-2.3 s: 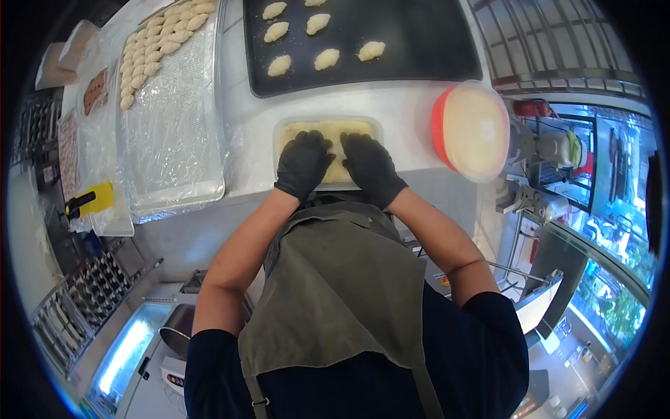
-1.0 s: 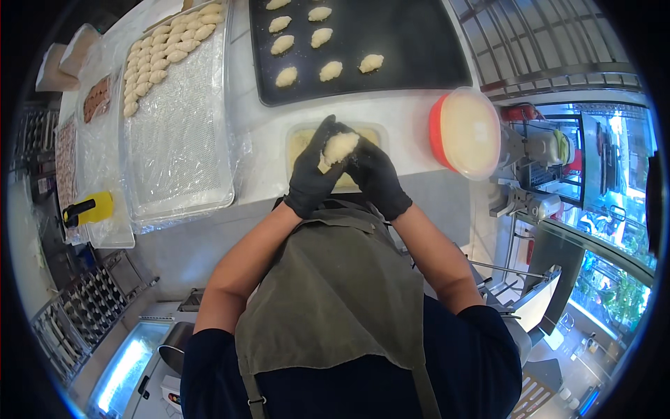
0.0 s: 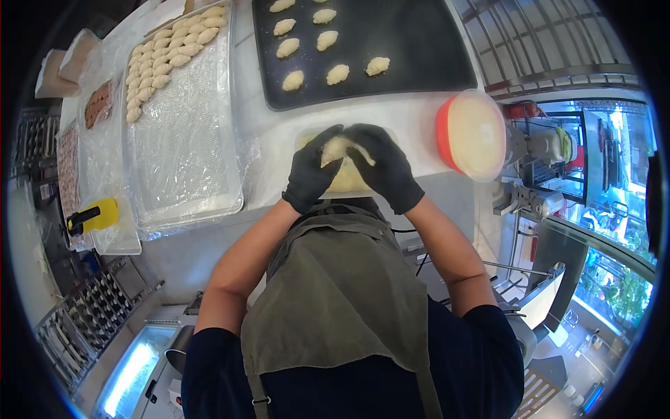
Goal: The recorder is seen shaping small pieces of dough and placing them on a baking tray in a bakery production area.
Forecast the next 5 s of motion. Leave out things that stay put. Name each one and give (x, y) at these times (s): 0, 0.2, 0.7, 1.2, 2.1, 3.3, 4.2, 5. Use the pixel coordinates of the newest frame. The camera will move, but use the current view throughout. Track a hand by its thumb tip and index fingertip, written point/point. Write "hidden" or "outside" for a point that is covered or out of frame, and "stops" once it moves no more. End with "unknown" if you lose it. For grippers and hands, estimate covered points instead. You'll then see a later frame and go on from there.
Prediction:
oval dough piece: (334, 150) (330, 154) (334, 154) (339, 162) (371, 31) stops
oval dough piece: hidden hidden hidden hidden hidden (177, 95) (357, 156) (319, 160)
oval dough piece: hidden hidden hidden hidden hidden (143, 149) (292, 176) (287, 178)
left hand: (337, 163)/(337, 127) (338, 163)/(337, 122) (332, 170)/(333, 123) (340, 167)/(337, 120) (216, 178)/(201, 161) (137, 153)/(142, 141) (284, 184)/(283, 158) (282, 184)/(279, 164)
right hand: (355, 157)/(350, 131) (341, 171)/(339, 139) (338, 189)/(344, 147) (354, 170)/(340, 141) (400, 31)/(393, 23) (175, 96)/(172, 84) (353, 163)/(351, 142) (319, 174)/(315, 155)

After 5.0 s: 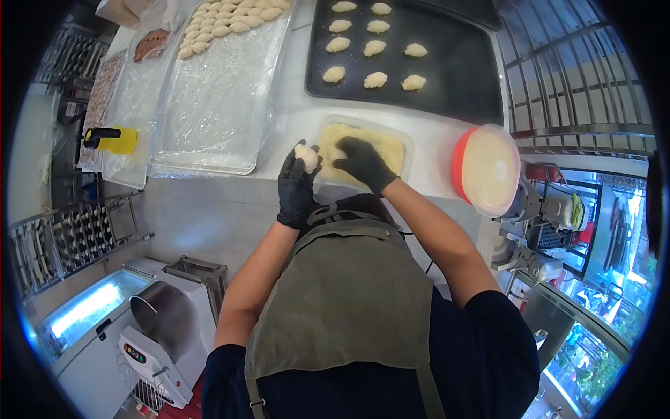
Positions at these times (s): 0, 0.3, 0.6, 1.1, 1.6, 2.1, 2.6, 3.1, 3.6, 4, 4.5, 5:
oval dough piece: (339, 154) hidden hidden hidden (361, 150) (423, 164) (377, 157) (330, 147) (328, 148) (319, 148) stops
oval dough piece: (306, 157) (331, 150) (323, 149) (308, 154) (314, 147) (383, 167) (375, 158) (368, 149) (359, 140) (340, 144) (340, 141) (353, 151)
left hand: (299, 161)/(302, 143) (327, 155)/(326, 139) (326, 153)/(324, 136) (306, 160)/(303, 145) (316, 158)/(309, 137) (381, 172)/(385, 156) (371, 173)/(374, 143) (334, 161)/(333, 126) (333, 163)/(326, 124) (326, 162)/(311, 127) stops
right hand: (336, 166)/(337, 149) (348, 161)/(347, 140) (343, 161)/(339, 147) (371, 174)/(369, 158) (359, 168)/(353, 147) (422, 177)/(425, 147) (380, 172)/(387, 147) (379, 173)/(376, 154) (357, 155)/(360, 136) (340, 153)/(345, 142) (342, 150)/(347, 142) (352, 156)/(355, 144)

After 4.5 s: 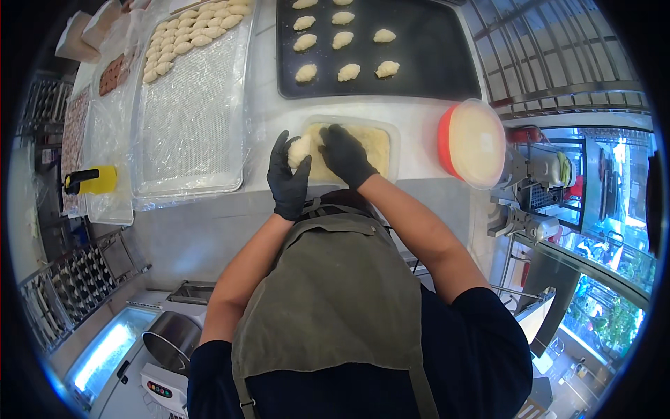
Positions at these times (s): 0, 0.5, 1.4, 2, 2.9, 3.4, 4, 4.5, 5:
oval dough piece: (299, 151) (301, 151) (313, 142) (318, 150) (304, 143) (315, 135) (321, 127) (339, 142) (347, 149)
oval dough piece: (319, 139) (334, 147) (368, 145) (388, 121) (374, 18) stops
left hand: (309, 162)/(287, 134) (309, 161)/(288, 134) (316, 157)/(302, 123) (320, 165)/(314, 131) (319, 152)/(293, 127) (326, 146)/(294, 117) (322, 142)/(309, 106) (339, 157)/(335, 118) (344, 166)/(347, 125)
right hand: (323, 148)/(326, 139) (334, 152)/(335, 139) (379, 154)/(366, 129) (388, 127)/(383, 111) (386, 22)/(374, 12) (397, 21)/(391, 7) (347, 167)/(339, 158) (370, 148)/(364, 128) (352, 179)/(362, 142)

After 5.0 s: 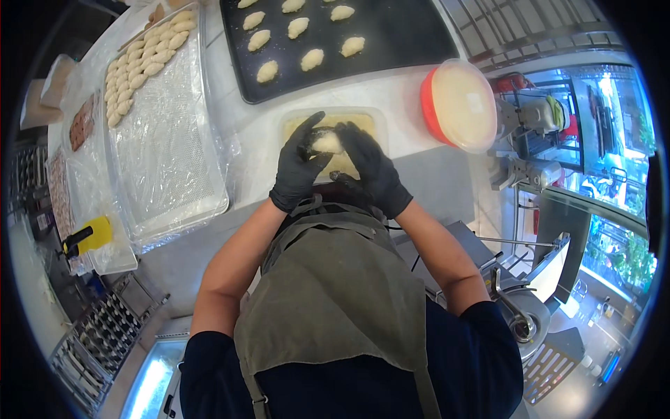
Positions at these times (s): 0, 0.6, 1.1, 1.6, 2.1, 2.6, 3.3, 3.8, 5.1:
oval dough piece: (327, 142) (343, 135) outside outside stops
oval dough piece: hidden hidden hidden hidden (118, 113) (124, 106) (127, 109) (256, 111) (305, 148)
oval dough piece: hidden hidden hidden hidden (106, 127) (119, 117) (124, 122) (163, 187) (270, 166)
left hand: (328, 161)/(321, 117) (332, 149)/(323, 105) (341, 171)/(347, 142) (342, 179)/(333, 157) (121, 143)/(103, 137) (129, 119)/(119, 118) (133, 124)/(122, 114) (178, 196)/(173, 164) (268, 171)/(261, 150)
right hand: (340, 173)/(340, 133) (348, 151)/(340, 114) outside outside (285, 130)/(268, 103) (133, 109)/(126, 101) (136, 107)/(126, 99) (268, 132)/(271, 97) (310, 164)/(306, 144)

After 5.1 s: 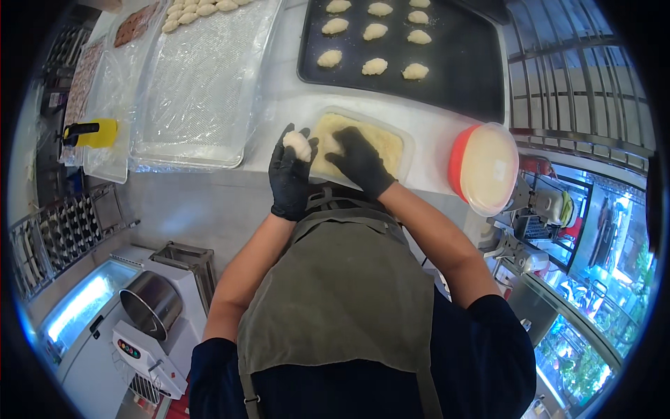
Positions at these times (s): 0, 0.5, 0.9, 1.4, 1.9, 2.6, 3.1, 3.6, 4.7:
oval dough piece: (333, 144) (335, 151) (338, 158) (330, 153) (346, 144) (427, 160) (423, 164) (412, 160) (413, 161)
oval dough piece: (297, 146) (294, 143) (295, 145) (296, 144) (298, 143) (367, 161) (369, 158) (369, 139) (353, 168)
left hand: (293, 149)/(294, 127) (286, 146)/(293, 128) (284, 146)/(293, 129) (285, 146)/(293, 129) (295, 148)/(295, 124) (364, 164)/(372, 148) (364, 160)/(372, 150) (357, 143)/(366, 130) (343, 166)/(354, 155)
right hand: (330, 160)/(334, 140) (327, 160)/(332, 146) (330, 168)/(333, 159) (327, 163)/(325, 145) (352, 151)/(347, 138) (427, 172)/(429, 149) (422, 176)/(426, 154) (414, 172)/(417, 152) (413, 173)/(417, 153)

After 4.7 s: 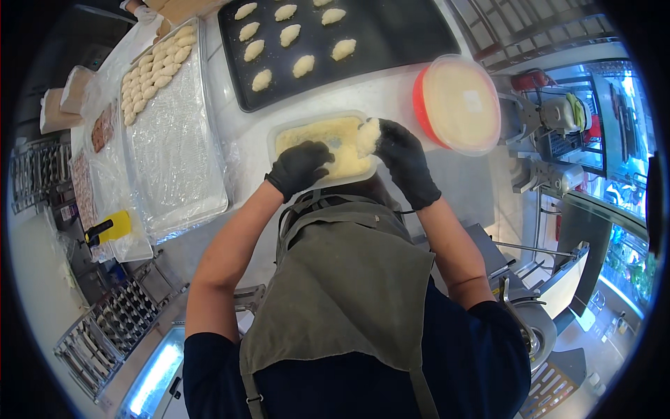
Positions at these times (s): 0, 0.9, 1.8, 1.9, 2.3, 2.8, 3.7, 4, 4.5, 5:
oval dough piece: (368, 136) (369, 133) (310, 147) (309, 152) (328, 152) (351, 133) (387, 45) (393, 46) stops
oval dough piece: (328, 166) (334, 141) (302, 142) (303, 147) (298, 151) (298, 149) (373, 7) stops
left hand: (319, 167)/(324, 154) (323, 152)/(331, 138) (293, 138)/(302, 123) (293, 140)/(305, 125) (293, 142)/(305, 130) (307, 157)/(299, 126) (376, 21)/(369, 7) (396, 57)/(388, 46) (375, 63)/(360, 38) (271, 148)/(263, 133)
right hand: (377, 147)/(374, 125) (378, 142)/(377, 123) (316, 163)/(309, 137) (313, 165)/(303, 139) (335, 155)/(333, 136) (357, 144)/(349, 120) (405, 48)/(394, 41) (403, 43)/(389, 35) (395, 14)/outside (272, 34)/(249, 23)

